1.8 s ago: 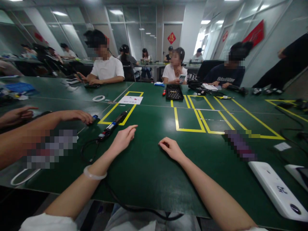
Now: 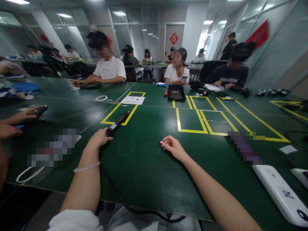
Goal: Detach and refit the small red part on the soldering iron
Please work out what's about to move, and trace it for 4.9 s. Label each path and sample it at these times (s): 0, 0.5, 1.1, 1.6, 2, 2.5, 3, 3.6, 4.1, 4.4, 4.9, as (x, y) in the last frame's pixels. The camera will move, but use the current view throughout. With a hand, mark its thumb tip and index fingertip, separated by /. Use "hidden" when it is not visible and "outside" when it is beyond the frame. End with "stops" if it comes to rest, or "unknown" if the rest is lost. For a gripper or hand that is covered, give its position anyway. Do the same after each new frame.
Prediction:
black and blue soldering iron: (128, 126) (136, 127) (164, 135) (165, 135) (167, 134) (136, 128) (127, 127) (114, 126) stops

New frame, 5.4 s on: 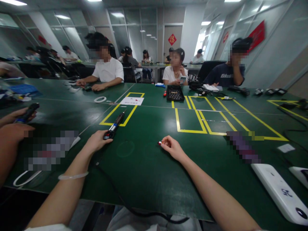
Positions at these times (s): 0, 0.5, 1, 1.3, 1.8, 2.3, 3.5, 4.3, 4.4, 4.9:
black and blue soldering iron: (113, 128) (146, 130) (163, 135) (163, 135) (164, 134) (141, 131) (108, 126) stops
left hand: (112, 139)/(108, 131) (143, 143)/(143, 133) (158, 148)/(160, 137) (159, 148)/(161, 135) (160, 144)/(160, 135) (138, 142)/(135, 134) (131, 132)/(132, 131) (161, 142)/(163, 138) (162, 143)/(163, 139) (162, 145)/(163, 142)

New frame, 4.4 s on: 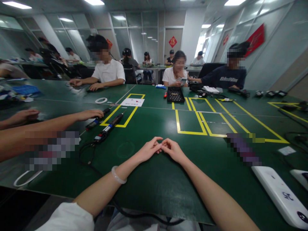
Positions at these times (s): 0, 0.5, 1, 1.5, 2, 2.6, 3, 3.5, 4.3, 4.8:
black and blue soldering iron: (110, 127) (110, 127) (110, 127) (108, 128) (131, 129) (163, 137) (163, 137) (163, 137) (130, 130) (109, 127)
left hand: (162, 145)/(164, 140) (163, 147)/(164, 143) (147, 136)/(147, 129) (105, 141)/(101, 131) (129, 140)/(129, 130) (158, 151)/(160, 137) (158, 151)/(161, 138) (162, 148)/(160, 139) (129, 139)/(125, 133) (107, 135)/(102, 132)

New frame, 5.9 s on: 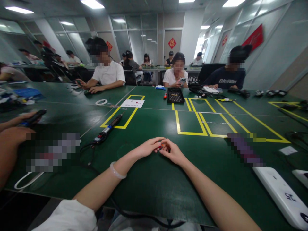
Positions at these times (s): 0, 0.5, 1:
left hand: (163, 143)/(167, 140) (163, 147)/(165, 145) (161, 146)/(163, 144)
right hand: (160, 151)/(160, 144) (163, 144)/(164, 147) (163, 146)/(163, 144)

